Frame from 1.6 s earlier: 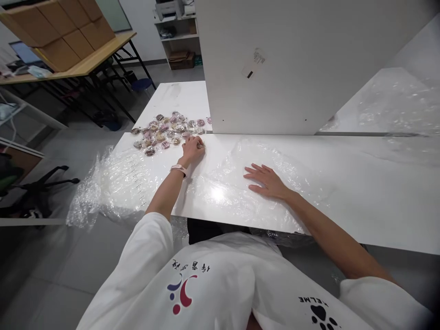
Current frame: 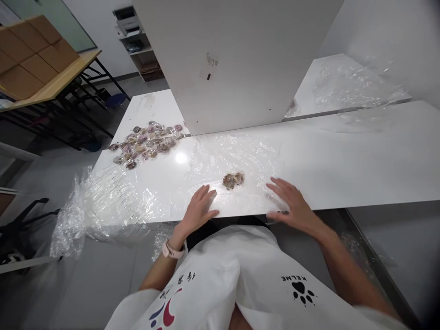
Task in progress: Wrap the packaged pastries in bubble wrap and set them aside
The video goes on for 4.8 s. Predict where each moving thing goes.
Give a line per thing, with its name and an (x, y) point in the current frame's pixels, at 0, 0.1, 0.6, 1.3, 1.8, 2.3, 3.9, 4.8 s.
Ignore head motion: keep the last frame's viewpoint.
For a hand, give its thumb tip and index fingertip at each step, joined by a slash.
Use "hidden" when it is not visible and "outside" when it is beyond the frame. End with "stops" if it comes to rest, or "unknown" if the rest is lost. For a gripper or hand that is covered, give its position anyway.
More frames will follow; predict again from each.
clear bubble wrap sheet: (234, 174) (234, 175) (231, 175) (226, 168) (234, 175) (232, 175) (246, 192) (293, 105)
pair of packaged pastries: (233, 181) (233, 181) (233, 181) (232, 179) (230, 184) (229, 178) (245, 193) (293, 105)
left hand: (218, 210)/(219, 189) (213, 218)/(214, 197) (193, 215)/(195, 208) (227, 189)/(229, 173) (222, 184)/(218, 181) (219, 178)/(220, 180) (237, 184)/(236, 187) (209, 197)/(209, 189)
right hand: (267, 206)/(265, 182) (273, 221)/(274, 199) (272, 204)/(264, 202) (235, 176)/(230, 166) (243, 178)/(242, 178) (240, 176)/(238, 176) (246, 192)/(245, 187) (297, 107)/(304, 103)

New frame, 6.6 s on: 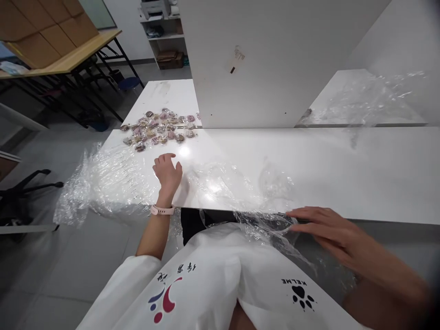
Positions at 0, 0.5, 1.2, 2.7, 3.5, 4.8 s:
clear bubble wrap sheet: (241, 197) (244, 194) (254, 183) (244, 176) (244, 176) (244, 167)
pair of packaged pastries: hidden hidden (184, 136) (198, 136) (248, 185) (242, 182)
left hand: (180, 163)/(179, 159) (211, 162)/(210, 164) (219, 181)/(217, 179) (200, 139)/(194, 134) (234, 214)/(235, 190) (233, 181)/(230, 181)
right hand: (306, 232)/(286, 232) (285, 179)/(283, 170) (251, 174)/(250, 165) (249, 173)/(246, 162) (271, 201)/(264, 181) (258, 185)/(254, 184)

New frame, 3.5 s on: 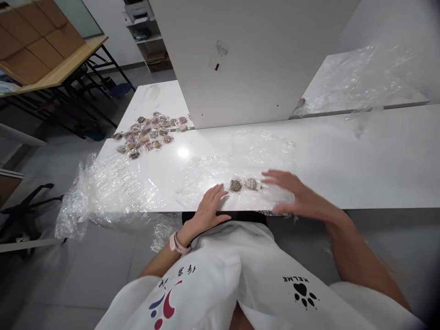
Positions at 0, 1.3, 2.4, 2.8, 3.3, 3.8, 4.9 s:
clear bubble wrap sheet: (241, 174) (240, 166) (240, 174) (243, 173) (251, 174) (249, 182) (289, 158)
pair of packaged pastries: (243, 184) (238, 182) (235, 179) (235, 178) (237, 175) (240, 185) (288, 157)
left hand: (232, 215)/(230, 190) (229, 181)/(226, 181) (219, 176)/(222, 171) (217, 175)/(219, 168) (236, 171)/(231, 172) (233, 183)/(237, 180) (223, 188)/(221, 179)
right hand: (267, 199)/(259, 179) (254, 183)/(251, 182) (247, 173)/(244, 170) (238, 183)/(236, 177) (240, 182)/(239, 175) (266, 177)/(254, 176) (290, 159)/(290, 156)

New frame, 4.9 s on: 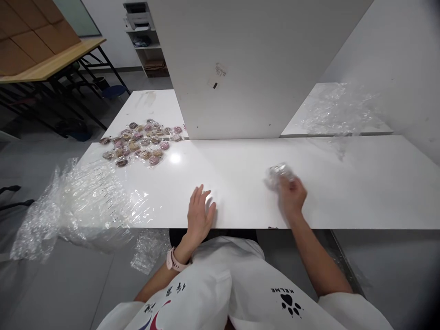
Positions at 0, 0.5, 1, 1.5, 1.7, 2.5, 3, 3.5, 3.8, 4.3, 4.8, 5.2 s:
clear bubble wrap sheet: hidden (340, 134) (307, 163) (264, 200) (241, 202) (212, 189) (228, 188) (228, 188) (228, 188) (230, 188) (228, 185) (228, 183)
pair of packaged pastries: hidden hidden hidden hidden hidden (158, 155) (158, 150) (148, 149) (225, 198) (228, 205) (228, 205) (226, 201)
left hand: (215, 205)/(214, 194) (208, 210)/(209, 195) (209, 210)/(209, 195) (216, 191)/(210, 180) (192, 188)/(189, 177) (141, 152)/(144, 146) (164, 164)/(164, 150) (155, 146)/(157, 144) (221, 191)/(234, 188) (189, 234)/(207, 221) (194, 197)/(195, 194) (223, 214)/(229, 199)

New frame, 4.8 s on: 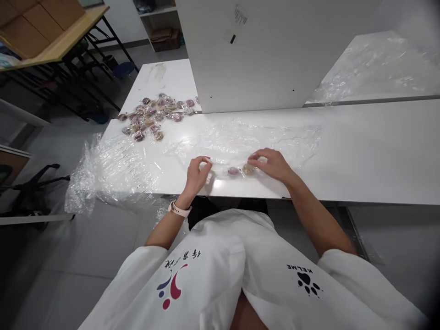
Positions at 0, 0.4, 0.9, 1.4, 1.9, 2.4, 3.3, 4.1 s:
clear bubble wrap sheet: (242, 154) (243, 153) (246, 161) (245, 166) (245, 167) (245, 161) (261, 175) (256, 182)
pair of packaged pastries: (241, 171) (240, 170) (238, 178) (237, 169) (234, 168) (235, 157) (258, 176) (256, 182)
left hand: (208, 166)/(209, 164) (236, 183)/(243, 169) (226, 172)/(223, 169) (226, 164)/(223, 166) (224, 169)/(227, 165) (214, 165)/(220, 154) (253, 168)/(252, 174) (255, 186)/(257, 174)
right hand: (247, 164)/(248, 164) (244, 167)/(241, 162) (251, 171)/(253, 170) (252, 166)/(252, 166) (248, 168)/(244, 165) (245, 163)/(244, 158) (278, 155)/(253, 156) (255, 191)/(258, 163)

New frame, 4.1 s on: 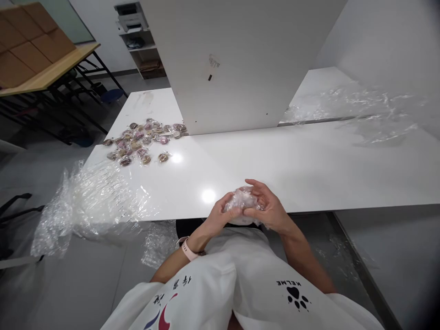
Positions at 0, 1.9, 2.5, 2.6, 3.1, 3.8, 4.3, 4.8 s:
clear bubble wrap sheet: (382, 130) (377, 124) (217, 182) (221, 180) (234, 168) (238, 178) (237, 175) (234, 175)
left hand: (242, 207)/(244, 193) (216, 199)/(215, 187) (187, 186)/(187, 178) (196, 185)/(198, 179) (205, 169)/(203, 159) (205, 170)/(201, 159) (186, 155)/(184, 152) (177, 165)/(173, 160)
right hand: (243, 211)/(243, 182) (349, 144)/(351, 142) (233, 211)/(224, 207) (264, 175)/(259, 171) (279, 139)/(280, 132) (278, 171)/(283, 173) (235, 179)/(232, 170) (237, 178)/(235, 168)

